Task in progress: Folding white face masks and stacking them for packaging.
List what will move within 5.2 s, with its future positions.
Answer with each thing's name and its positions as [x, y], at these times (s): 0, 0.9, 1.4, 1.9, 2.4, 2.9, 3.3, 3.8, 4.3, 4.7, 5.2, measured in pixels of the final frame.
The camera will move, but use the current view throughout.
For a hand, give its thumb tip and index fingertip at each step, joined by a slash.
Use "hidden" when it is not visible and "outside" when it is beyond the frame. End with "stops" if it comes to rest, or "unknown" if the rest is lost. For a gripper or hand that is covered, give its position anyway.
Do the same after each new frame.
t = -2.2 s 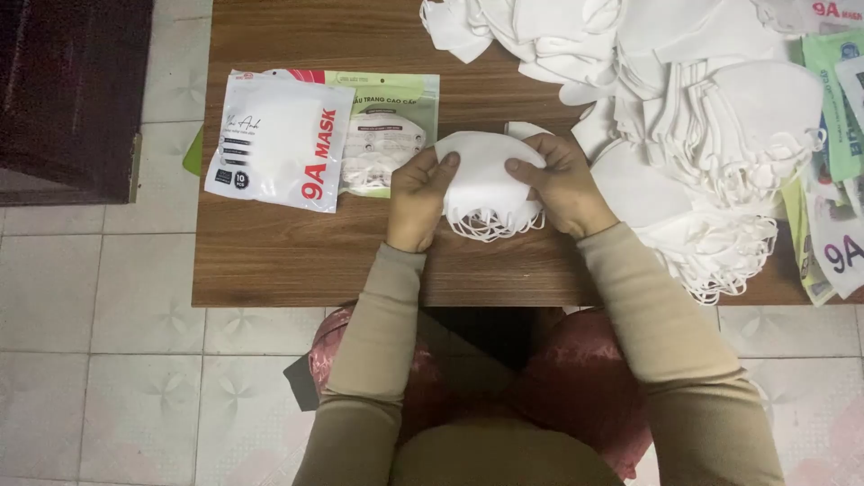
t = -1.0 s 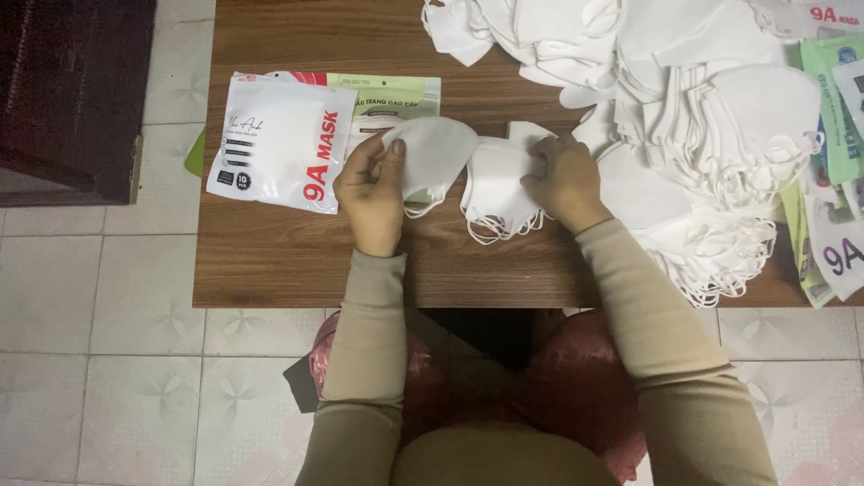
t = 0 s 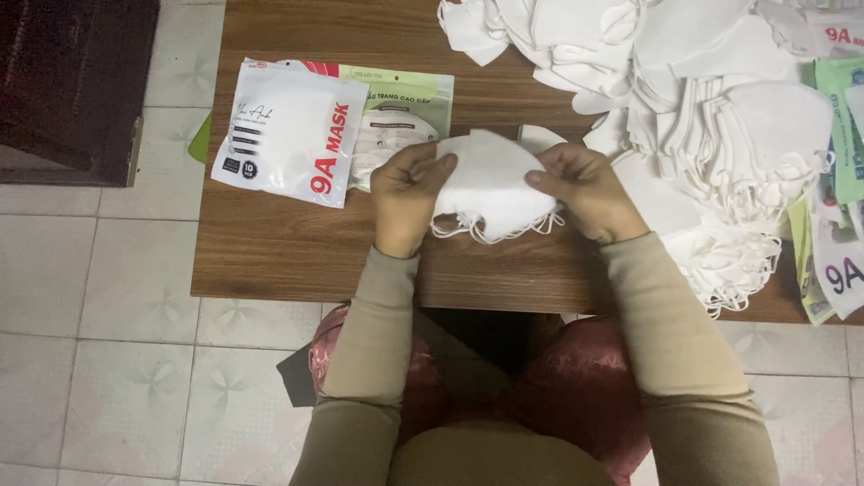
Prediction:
stack of white face masks: [466, 175] [480, 186] [440, 161] [435, 158] [423, 154] [482, 184] [450, 160] [432, 149] [435, 150] [432, 151] [449, 167]
white face mask: hidden hidden [517, 174] [513, 176] [534, 170] [490, 187] hidden hidden hidden hidden hidden
white face mask: hidden hidden hidden hidden hidden hidden hidden [511, 172] [513, 172] [536, 173] [518, 173]
left hand: [449, 156]/[442, 146] [447, 153]/[463, 151] [406, 146]/[404, 136] [395, 139]/[398, 136] [393, 144]/[396, 142] [453, 158]/[454, 151] [418, 148]/[423, 161] [393, 138]/[397, 129] [396, 140]/[402, 132] [398, 139]/[403, 134] [429, 147]/[434, 142]
right hand: [527, 179]/[533, 169] [507, 178]/[513, 175] [533, 161]/[536, 146] [528, 189]/[548, 153] [555, 159]/[563, 149] [513, 176]/[523, 170] [521, 158]/[528, 150] [540, 181]/[547, 159] [541, 181]/[548, 155] [557, 177]/[560, 133] [545, 178]/[542, 140]

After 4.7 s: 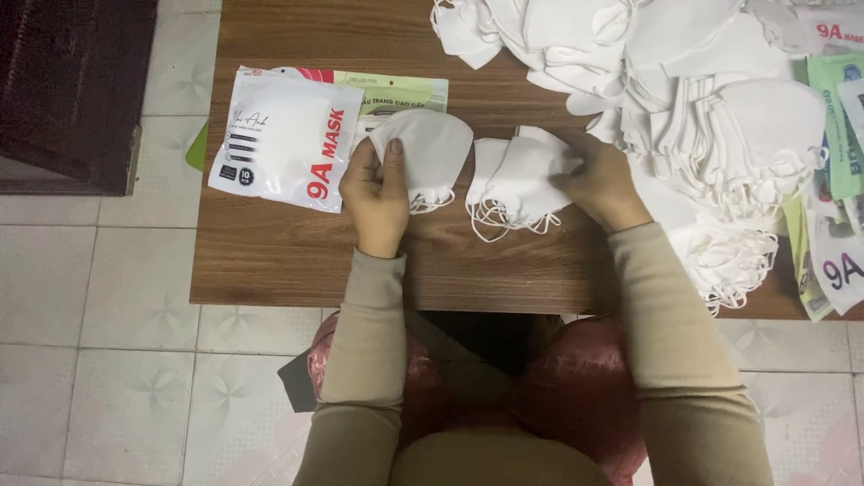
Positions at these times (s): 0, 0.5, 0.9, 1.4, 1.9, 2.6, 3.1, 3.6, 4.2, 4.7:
stack of white face masks: [425, 155] [444, 171] [475, 187] [437, 160] [432, 155] [480, 186] [481, 187] [455, 164] [438, 161] [484, 193]
white face mask: [531, 175] [511, 175] [483, 190] hidden hidden hidden hidden hidden hidden hidden
white face mask: hidden hidden hidden [504, 175] [513, 167] [489, 189] hidden hidden hidden hidden
white face mask: hidden hidden hidden hidden hidden hidden hidden [539, 167] [538, 169] [498, 200]
left hand: [392, 144]/[397, 139] [423, 152]/[428, 146] [440, 156]/[453, 159] [414, 153]/[416, 142] [401, 145]/[400, 131] [435, 155]/[446, 153] [461, 168]/[459, 157] [424, 151]/[424, 139] [419, 151]/[413, 136] [455, 165]/[455, 153]
right hand: [551, 178]/[553, 135] [537, 180]/[534, 143] [503, 195]/[500, 162] [522, 164]/[528, 139] [527, 166]/[533, 149] [521, 174]/[522, 152] [510, 176]/[514, 157] [557, 179]/[569, 143] [561, 157]/[563, 148] [528, 176]/[527, 172]

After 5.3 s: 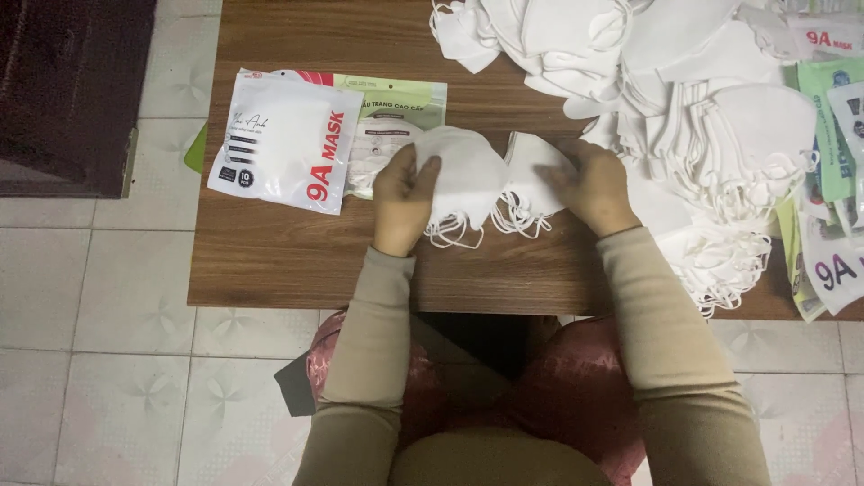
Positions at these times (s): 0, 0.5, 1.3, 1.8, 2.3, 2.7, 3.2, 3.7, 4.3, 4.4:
stack of white face masks: [459, 175] [454, 168] [487, 201] [447, 164] [447, 161] [447, 166] [473, 179] [432, 182] [401, 189] [421, 177]
white face mask: [536, 171] [530, 175] [497, 204] hidden hidden hidden hidden hidden hidden hidden
white face mask: hidden hidden hidden [527, 174] [516, 170] [520, 172] [541, 187] hidden hidden hidden
left hand: [431, 160]/[428, 144] [426, 153]/[425, 139] [472, 176]/[468, 167] [415, 152]/[416, 142] [418, 150]/[416, 139] [418, 152]/[418, 146] [451, 160]/[449, 148] [422, 164]/[381, 157] [399, 198]/[386, 170] [418, 202]/[399, 169]
right hand: [546, 171]/[560, 147] [555, 170]/[559, 156] [511, 189]/[516, 182] [541, 181]/[554, 150] [534, 181]/[552, 157] [538, 182]/[548, 163] [544, 193]/[556, 154] [491, 183]/[494, 136] [445, 193]/[444, 176] [449, 191]/[451, 165]

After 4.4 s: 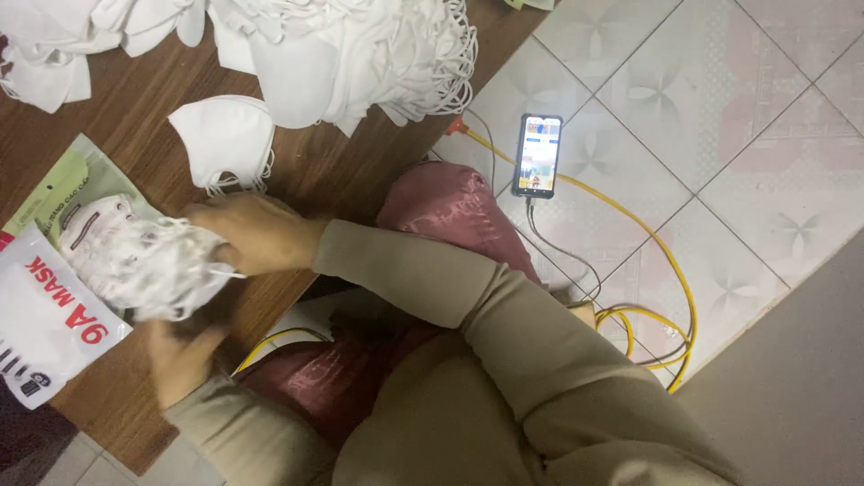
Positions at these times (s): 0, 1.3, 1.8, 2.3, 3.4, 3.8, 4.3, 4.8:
stack of white face masks: [165, 267] [217, 291] [184, 283] [167, 270] [211, 255] [210, 251] [212, 245] [202, 245]
left hand: [190, 287]/[151, 271] [233, 274]/[143, 260] [221, 292]/[73, 260] [192, 297]/[112, 227] [143, 250]/[173, 229] [149, 248]/[163, 221] [162, 249]/[178, 221] [146, 247]/[170, 220]
right hand: [212, 252]/[188, 230] [250, 273]/[234, 246] [236, 283]/[244, 265] [201, 249]/[189, 229] [197, 228]/[181, 187] [211, 242]/[200, 220] [205, 228]/[197, 213] [201, 228]/[172, 192]

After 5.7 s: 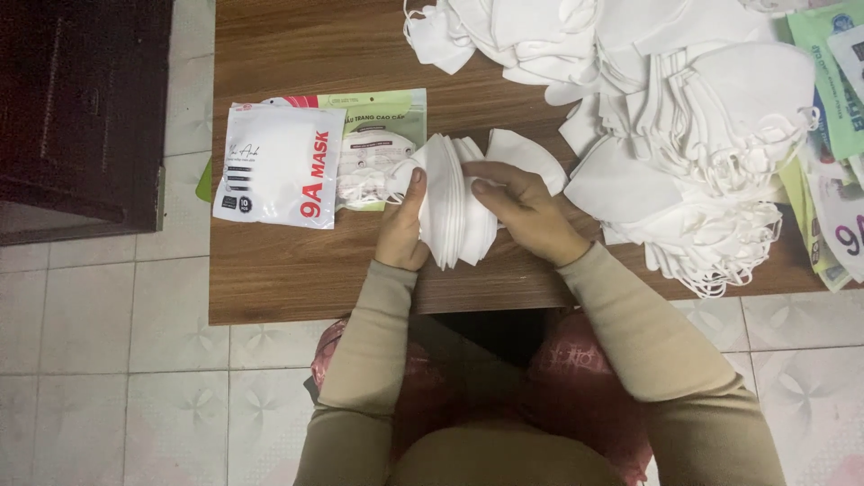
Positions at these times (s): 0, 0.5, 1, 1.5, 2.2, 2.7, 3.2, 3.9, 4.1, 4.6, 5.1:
stack of white face masks: [452, 198] [452, 198] [452, 199] [453, 199] [453, 198] [455, 198] [454, 198] [421, 176] [418, 175] [432, 176] [454, 203]
white face mask: [528, 154] [528, 154] [528, 154] [528, 154] [528, 154] [528, 154] [528, 154] [528, 154] [499, 170] [468, 175] [421, 195]
left hand: [416, 175]/[427, 161] [418, 172]/[429, 159] [418, 173]/[429, 161] [417, 173]/[425, 160] [419, 175]/[429, 161] [420, 175]/[430, 160] [421, 173]/[433, 162] [383, 163]/[392, 156] [384, 160]/[378, 157] [418, 167]/[405, 162] [445, 172]/[421, 164]
right hand: [480, 183]/[465, 167] [470, 186]/[468, 144] [470, 194]/[466, 166] [463, 199]/[461, 161] [461, 200]/[462, 157] [471, 187]/[465, 149] [457, 206]/[469, 149] [521, 179]/[538, 138] [532, 169]/[540, 148] [517, 149]/[521, 144] [455, 217]/[454, 228]

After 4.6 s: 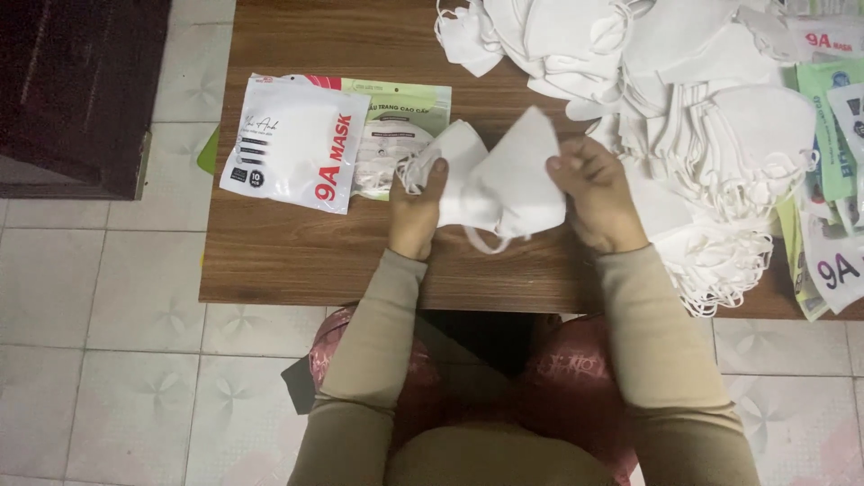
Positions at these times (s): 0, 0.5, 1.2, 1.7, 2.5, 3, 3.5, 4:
stack of white face masks: [456, 173] [477, 202] [474, 196] [474, 189] [479, 181] [488, 187] [492, 221] [419, 163]
white face mask: [524, 173] [473, 186] [472, 185] [467, 169] hidden hidden hidden hidden
left hand: [446, 161]/[428, 155] [477, 170]/[444, 159] [466, 177]/[443, 164] [463, 174]/[444, 159] [454, 166]/[441, 158] [495, 200]/[465, 153] [493, 256]/[466, 152] [400, 165]/[400, 144]
right hand: [549, 155]/[553, 151] [488, 215]/[485, 225] [518, 184]/[530, 164] [470, 221]/[473, 194] [509, 180]/[506, 174] [499, 217]/[506, 183] [511, 230]/[515, 195] [813, 161]/[828, 144]

